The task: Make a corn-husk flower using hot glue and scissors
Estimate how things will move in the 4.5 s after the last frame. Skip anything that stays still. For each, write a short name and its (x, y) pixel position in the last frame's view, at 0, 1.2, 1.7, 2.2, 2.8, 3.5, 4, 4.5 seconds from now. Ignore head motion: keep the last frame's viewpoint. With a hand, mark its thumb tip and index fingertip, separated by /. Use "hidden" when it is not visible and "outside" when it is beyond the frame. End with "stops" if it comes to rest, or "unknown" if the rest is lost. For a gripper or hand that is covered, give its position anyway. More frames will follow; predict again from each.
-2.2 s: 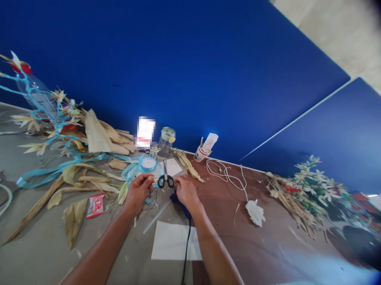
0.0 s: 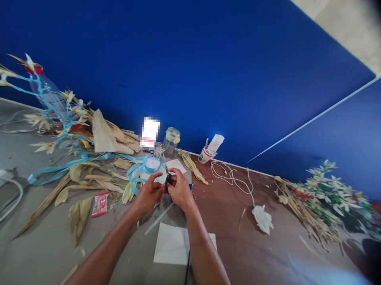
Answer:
black-handled scissors: (167, 175) (179, 168) (153, 182) (166, 174) (167, 174) (155, 181) stops
small corn-husk petal: (161, 183) (164, 182) (150, 179) (155, 181) (158, 181) (152, 178) stops
left hand: (167, 187)/(163, 175) (164, 181)/(161, 185) (152, 175)/(148, 178) (154, 175)/(151, 179) (157, 177)/(157, 180) (153, 175)/(151, 179) stops
right hand: (168, 184)/(167, 170) (170, 175)/(175, 166) (152, 191)/(150, 182) (158, 182)/(163, 171) (160, 180)/(165, 170) (153, 191)/(152, 182) (154, 192)/(151, 183) (154, 191)/(151, 185)

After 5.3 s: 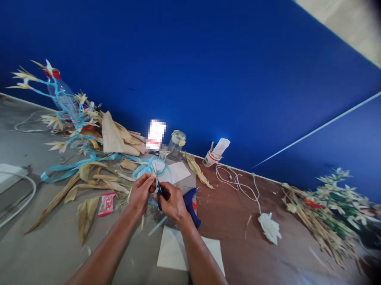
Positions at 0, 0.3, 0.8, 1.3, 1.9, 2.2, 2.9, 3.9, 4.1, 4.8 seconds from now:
black-handled scissors: (158, 184) (158, 185) (163, 184) (180, 176) (183, 176) (180, 177) (178, 178) (158, 188) stops
small corn-husk petal: (155, 181) (155, 182) (158, 185) (173, 190) (167, 185) (164, 186) (165, 184) (153, 180) stops
left hand: (157, 177)/(154, 182) (157, 177)/(154, 182) (157, 176)/(154, 181) (174, 192)/(167, 197) (170, 184)/(167, 185) (164, 181)/(161, 182) (168, 183)/(165, 187) (155, 176)/(151, 180) stops
right hand: (156, 196)/(155, 188) (157, 195)/(155, 187) (159, 191)/(159, 183) (172, 183)/(177, 174) (174, 179)/(180, 174) (170, 181)/(177, 174) (170, 181)/(177, 174) (157, 198)/(156, 187) (155, 199)/(156, 188) (155, 199)/(155, 191)

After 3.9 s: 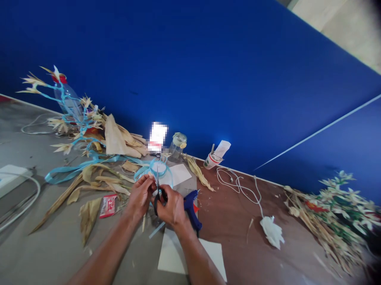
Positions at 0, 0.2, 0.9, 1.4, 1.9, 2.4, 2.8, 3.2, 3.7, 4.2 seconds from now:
black-handled scissors: (159, 190) (158, 190) (159, 190) (158, 191) (158, 192) (158, 193) (158, 193) (172, 184) (181, 175) (181, 176)
small corn-husk petal: (155, 182) (154, 182) (154, 183) (154, 186) (153, 187) (151, 181) (151, 182) (153, 182) (159, 183) (163, 184)
left hand: (157, 178)/(152, 181) (155, 179)/(152, 181) (156, 179)/(152, 182) (155, 177)/(151, 182) (155, 177)/(151, 182) (153, 178)/(150, 180) (153, 177)/(150, 180) (156, 177)/(152, 179) (161, 181)/(157, 183) (163, 183)/(160, 184)
right hand: (158, 200)/(158, 189) (156, 201)/(157, 190) (156, 200)/(157, 192) (156, 200)/(155, 193) (155, 200)/(155, 193) (156, 200)/(155, 193) (157, 199)/(156, 193) (167, 186)/(170, 182) (178, 179)/(180, 177) (165, 183)/(164, 184)

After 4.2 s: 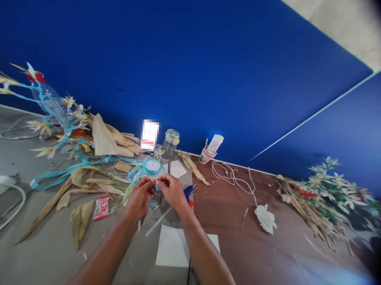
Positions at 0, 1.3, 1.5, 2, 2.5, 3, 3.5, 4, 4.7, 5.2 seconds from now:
small corn-husk petal: (157, 182) (159, 181) (169, 176) (177, 175) (178, 176) (179, 174) (173, 176) (167, 178) stops
left hand: (156, 181)/(153, 182) (158, 179)/(155, 183) (150, 176)/(150, 178) (151, 182)/(153, 182) (148, 188)/(150, 190) (155, 180)/(154, 180) (159, 180)/(155, 181) (159, 182)/(158, 182) (159, 182)/(157, 181) (160, 184)/(158, 184)
right hand: (158, 181)/(157, 183) (163, 178)/(162, 181) (169, 176)/(169, 180) (177, 174)/(176, 177) (177, 174)/(176, 178) (178, 173)/(178, 177) (175, 175)/(174, 178) (172, 176)/(172, 179) (173, 176)/(172, 180) (170, 177)/(170, 181)

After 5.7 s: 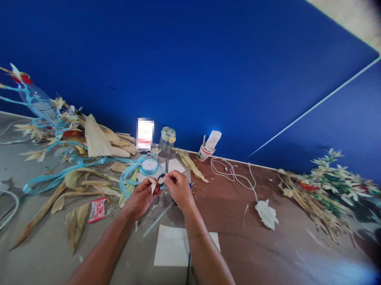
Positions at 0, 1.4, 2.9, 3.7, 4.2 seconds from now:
blue hot glue gun: (190, 188) (190, 188) (181, 204) (192, 194) (166, 198)
small corn-husk petal: (161, 179) (160, 182) (147, 177) stops
left hand: (155, 185)/(155, 185) (157, 186)/(160, 182) (147, 177)/(148, 179) (145, 177)/(147, 178) (144, 177)/(146, 178)
right hand: (166, 178)/(165, 181) (165, 180)/(165, 185) (177, 192)/(180, 193) (190, 197)/(187, 194) (158, 204)/(159, 200)

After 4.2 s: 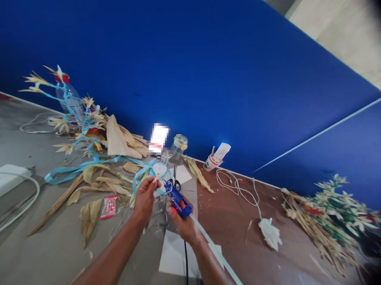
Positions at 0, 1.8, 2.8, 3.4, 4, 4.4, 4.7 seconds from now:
blue hot glue gun: (179, 202) (175, 201) (191, 200) (194, 206) (198, 209) stops
right hand: (170, 207)/(170, 203) (169, 205)/(170, 207) (190, 209)/(192, 205) (194, 215)/(196, 206) (169, 182)/(165, 180) stops

